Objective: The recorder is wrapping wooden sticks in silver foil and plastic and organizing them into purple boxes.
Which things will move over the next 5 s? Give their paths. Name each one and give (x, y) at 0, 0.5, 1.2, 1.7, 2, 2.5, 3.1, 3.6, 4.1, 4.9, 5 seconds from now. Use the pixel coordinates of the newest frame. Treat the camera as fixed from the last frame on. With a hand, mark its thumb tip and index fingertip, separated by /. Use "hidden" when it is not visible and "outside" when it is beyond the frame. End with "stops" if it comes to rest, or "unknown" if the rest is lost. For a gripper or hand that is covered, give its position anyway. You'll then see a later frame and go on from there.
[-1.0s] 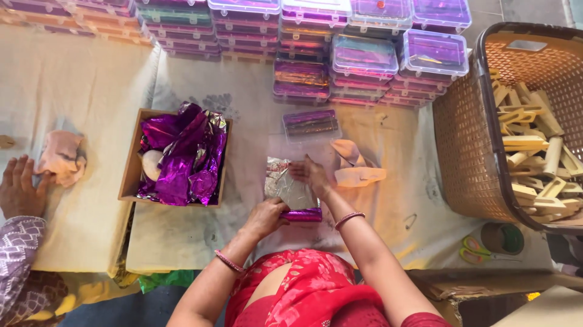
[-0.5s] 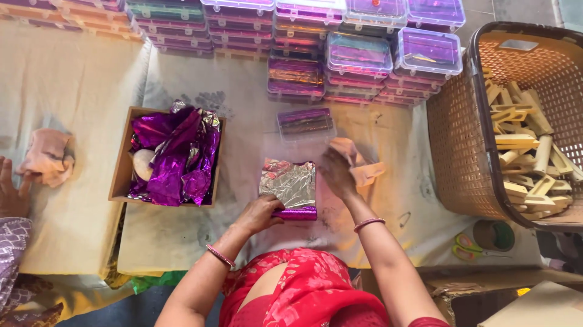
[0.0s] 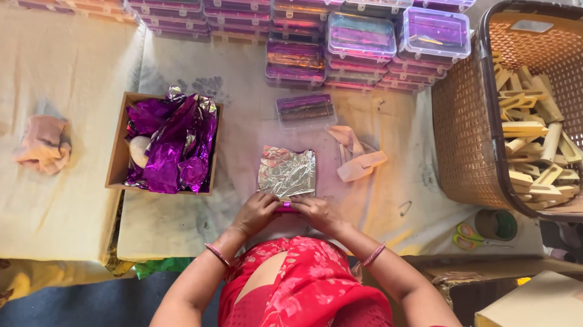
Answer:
purple and silver foil roll: (287, 205) (290, 196) (293, 190) (294, 184) (296, 176) (292, 168) (295, 166) (298, 166) (298, 172) (297, 171) (309, 163)
left hand: (279, 217)/(282, 203) (283, 205)/(284, 191) (282, 190)/(282, 184) (286, 179)/(282, 176) (290, 186)/(288, 174) (289, 168)/(286, 160) (292, 174)/(289, 161) (290, 172)/(290, 162) (287, 178)/(284, 170) (280, 178)/(283, 172) (281, 176)/(279, 172)
right hand: (299, 214)/(292, 204) (303, 203)/(298, 193) (303, 201)/(306, 188) (303, 190)/(307, 182) (304, 179)/(306, 175) (306, 179)/(300, 169) (303, 171)/(298, 160) (306, 173)/(303, 163) (311, 178)/(306, 161) (319, 175)/(310, 168) (335, 171)/(326, 164)

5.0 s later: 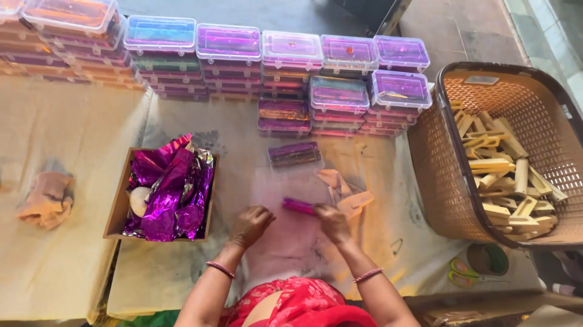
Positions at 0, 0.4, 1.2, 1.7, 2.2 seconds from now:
purple and silver foil roll: (300, 207) (339, 185) (293, 167) (294, 166) hidden
left hand: (274, 221)/(272, 218) (272, 172)/(278, 180) (276, 176)/(275, 160) (280, 173)/(286, 167) (278, 182)/(283, 172)
right hand: (325, 214)/(316, 207) (350, 199)/(352, 189) (312, 165)/(304, 160) (311, 171)/(300, 162) (311, 180)/(307, 169)

